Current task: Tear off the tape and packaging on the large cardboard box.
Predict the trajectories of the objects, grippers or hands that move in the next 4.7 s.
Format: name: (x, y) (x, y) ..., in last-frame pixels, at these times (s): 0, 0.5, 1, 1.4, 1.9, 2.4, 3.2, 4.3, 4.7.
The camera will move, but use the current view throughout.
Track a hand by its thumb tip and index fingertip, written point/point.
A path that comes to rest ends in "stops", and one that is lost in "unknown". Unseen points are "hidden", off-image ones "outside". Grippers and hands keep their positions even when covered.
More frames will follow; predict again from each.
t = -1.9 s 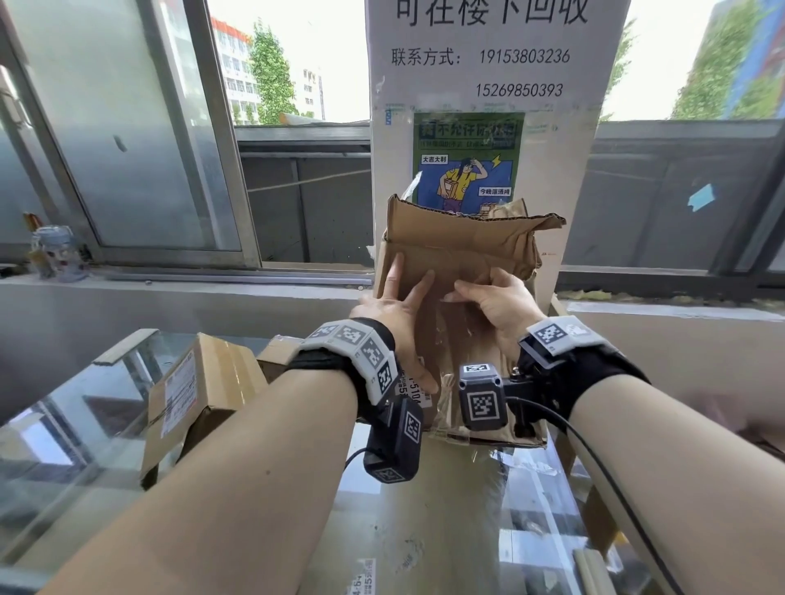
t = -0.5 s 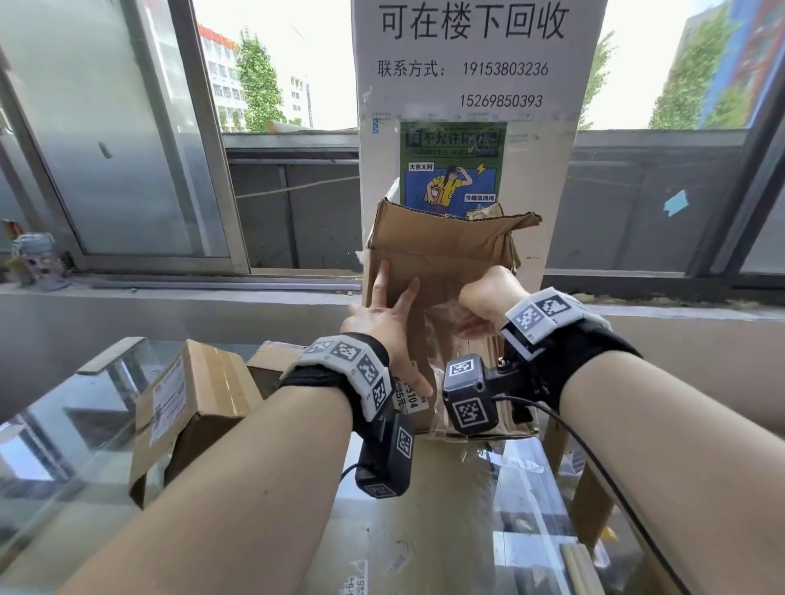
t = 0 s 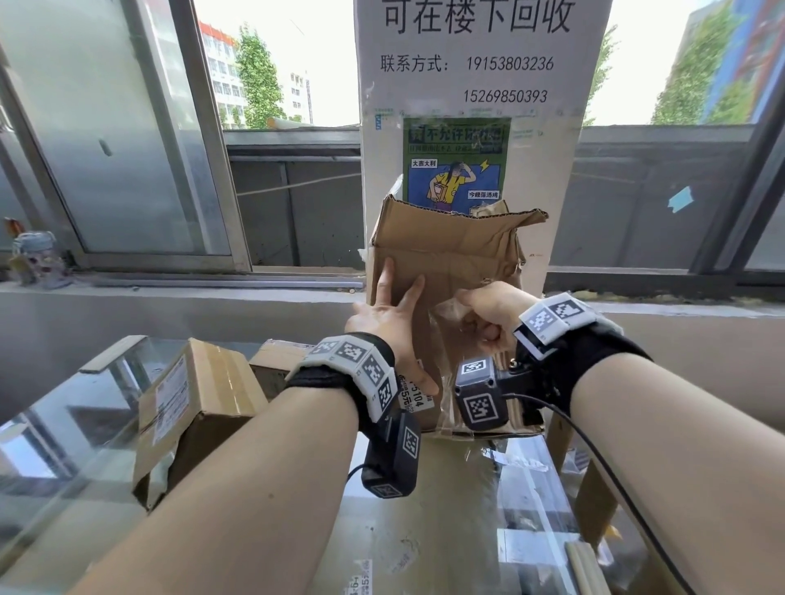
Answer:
strip of clear packing tape: (449, 324) (450, 324) (444, 328) (444, 332) (444, 333) (443, 335) (447, 337) (434, 352) (433, 355)
left hand: (427, 390)/(422, 278) (429, 392)/(423, 278) (430, 396)/(420, 277) (426, 396)/(421, 277) (426, 393)/(423, 277) (425, 396)/(425, 277) (427, 391)/(421, 275) (420, 397)/(424, 294) (422, 394)/(419, 293)
right hand: (454, 299)/(461, 315) (450, 292)/(451, 314) (457, 307)/(456, 317) (466, 313)/(458, 321) (467, 315)/(466, 328) (467, 317)/(469, 333) (466, 324)/(475, 324) (432, 327)/(443, 319) (425, 336)/(447, 336)

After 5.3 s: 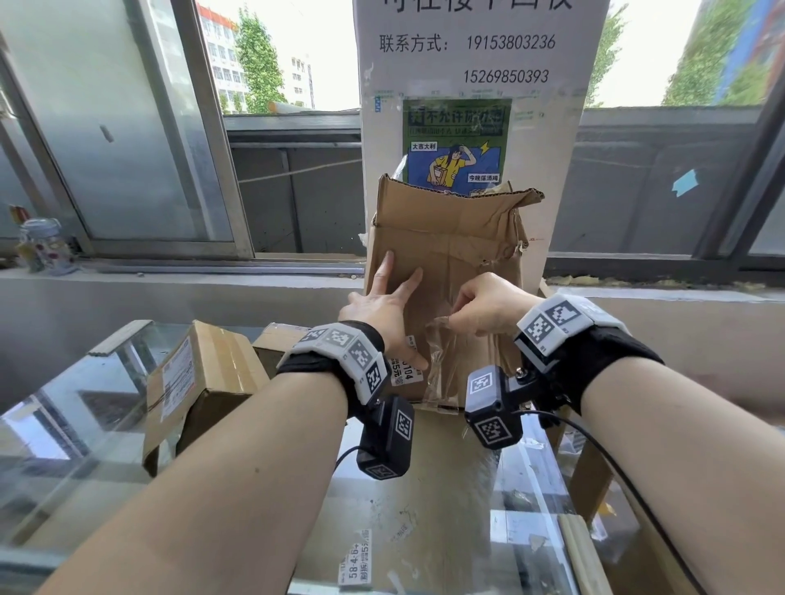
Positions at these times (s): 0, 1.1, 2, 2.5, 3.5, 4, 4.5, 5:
strip of clear packing tape: (435, 336) (440, 341) (442, 356) (455, 352) (458, 322) (455, 319) (459, 312) (460, 313)
left hand: (424, 371)/(421, 272) (424, 374)/(422, 275) (422, 374)/(417, 274) (430, 392)/(429, 289) (437, 386)/(459, 290) (441, 389)/(451, 292) (439, 374)/(441, 287) (445, 375)/(445, 289)
right hand: (448, 323)/(455, 324) (448, 336)/(463, 331) (440, 357)/(466, 350) (476, 334)/(461, 333) (469, 300)/(461, 306) (466, 292)/(458, 300) (468, 286)/(460, 297) (472, 278)/(454, 299)

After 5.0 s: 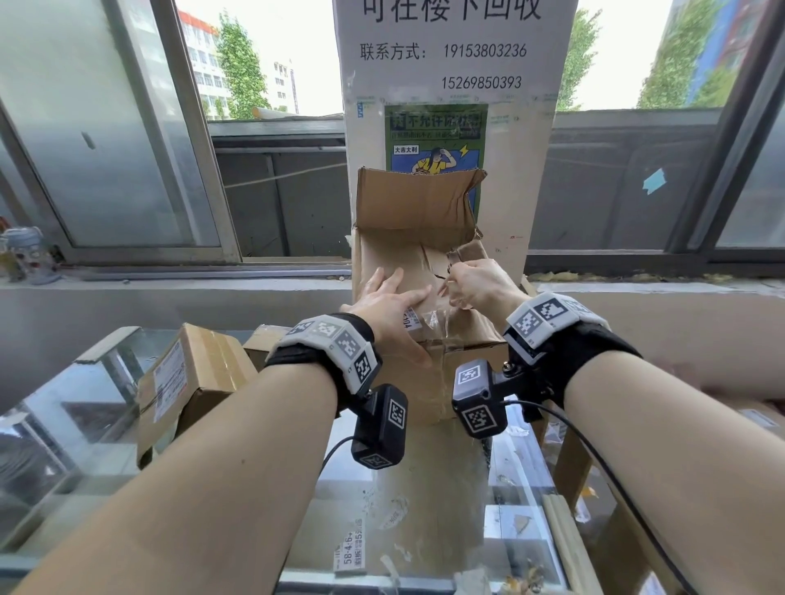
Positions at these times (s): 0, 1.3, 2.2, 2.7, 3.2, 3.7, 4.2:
strip of clear packing tape: (443, 307) (446, 323) (447, 326) (442, 330) (450, 332) (450, 333) (443, 339)
right hand: (453, 273)/(437, 293) (439, 304)/(452, 307) (446, 305)/(459, 318) (437, 308)/(450, 327) (451, 316)/(455, 318) (444, 312)/(457, 296) (443, 326)/(445, 323)

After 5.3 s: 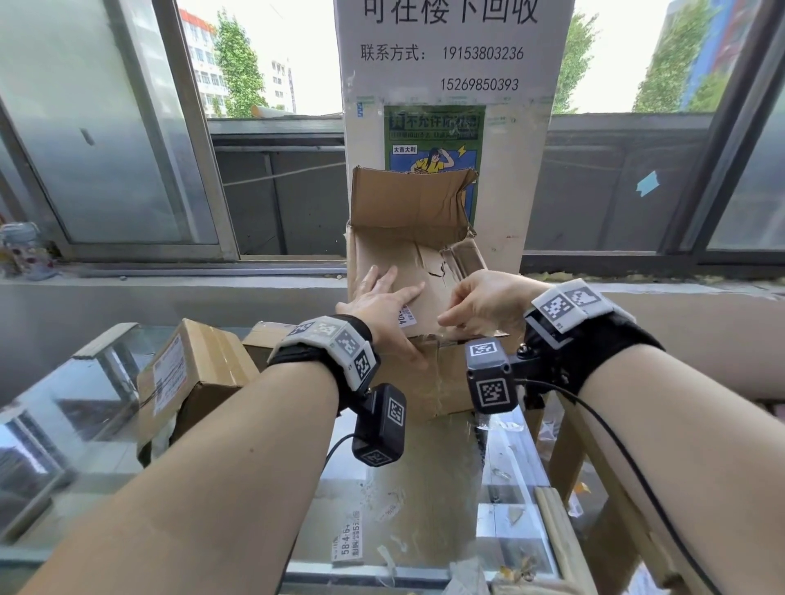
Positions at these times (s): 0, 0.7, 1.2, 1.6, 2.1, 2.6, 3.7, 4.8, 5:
large brown cardboard box: (418, 292) (414, 310) (399, 291) (407, 297) (404, 300) stops
strip of clear packing tape: (439, 334) (444, 295) (430, 258) (437, 292) (436, 300) (441, 311) (453, 317) (444, 315) (446, 316)
left hand: (425, 366)/(424, 282) (428, 325)/(401, 273) (423, 279)/(396, 262) (418, 298)/(394, 284) (409, 296)/(404, 274) (411, 305)/(412, 278) (416, 304)/(419, 279) stops
right hand: (434, 325)/(448, 324) (433, 284)/(441, 282) (423, 242)/(442, 247) (439, 290)/(446, 307) (434, 306)/(439, 311) (448, 320)/(458, 322) (458, 292)/(439, 312) (456, 318)/(449, 318) (455, 314)/(445, 321)

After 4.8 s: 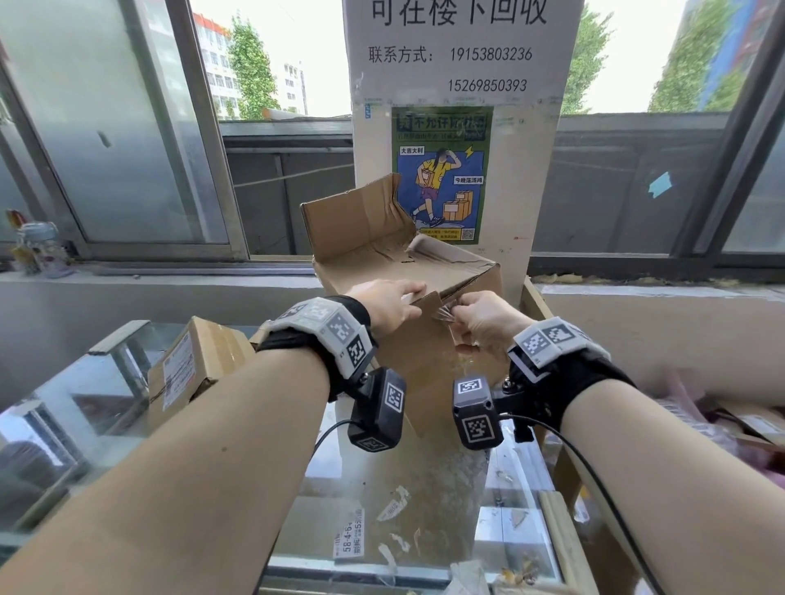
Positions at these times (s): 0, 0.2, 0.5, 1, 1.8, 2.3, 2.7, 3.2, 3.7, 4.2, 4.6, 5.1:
large brown cardboard box: (410, 303) (411, 304) (410, 303) (407, 304) (413, 303) (412, 303) (404, 301) (393, 304) (395, 303) (398, 302) (400, 302) (407, 302)
strip of clear packing tape: (448, 315) (449, 316) (449, 318) (447, 315) (450, 319) (451, 320) (441, 326) (421, 328) (423, 335) (429, 340) (432, 345) (444, 343)
left hand: (419, 305)/(422, 278) (420, 305)/(422, 280) (420, 307)/(421, 281) (420, 300)/(417, 287) (430, 303)/(454, 271) (426, 302)/(454, 281) (432, 307)/(435, 278) (413, 307)/(417, 275) (413, 307)/(419, 278) (416, 304)/(422, 277) (417, 305)/(424, 278) (426, 304)/(433, 277)
right hand: (460, 319)/(452, 318) (459, 315)/(449, 322) (455, 310)/(443, 321) (451, 298)/(453, 325) (456, 315)/(450, 328) (457, 314)/(444, 317) (442, 320)/(437, 331) (427, 327)/(418, 336) (431, 340)/(423, 346) (438, 350)/(431, 359) (432, 357)/(434, 364) (453, 331)/(448, 343)

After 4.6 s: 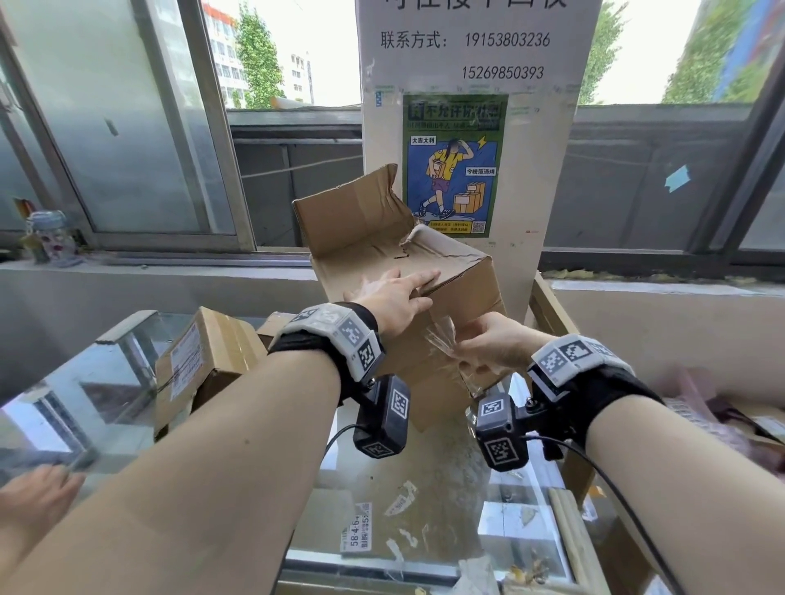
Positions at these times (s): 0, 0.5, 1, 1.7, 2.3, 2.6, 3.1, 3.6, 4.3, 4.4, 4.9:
large brown cardboard box: (411, 294) (418, 295) (414, 295) (416, 295) (414, 296) (418, 297) (430, 299) (441, 301) (431, 300) (427, 299) (422, 298)
strip of clear packing tape: (444, 339) (457, 337) (444, 341) (441, 335) (441, 340) (443, 346) (453, 355) (461, 361) (457, 366) (455, 361) (446, 359)
left hand: (429, 298)/(436, 271) (438, 297)/(446, 270) (436, 300)/(443, 271) (446, 301)/(447, 272) (440, 308)/(444, 272) (440, 310)/(445, 272) (449, 308)/(458, 274) (461, 310)/(469, 277) (446, 308)/(457, 274) (443, 305)/(452, 272) (440, 306)/(448, 271)
right hand: (444, 352)/(446, 359) (466, 325)/(461, 338) (441, 343)/(445, 338) (435, 335)/(442, 348) (447, 341)/(452, 362) (448, 344)/(450, 368) (465, 357)/(469, 379) (471, 373)/(476, 392) (470, 384)/(471, 402) (466, 374)/(469, 390) (440, 340)/(437, 364)

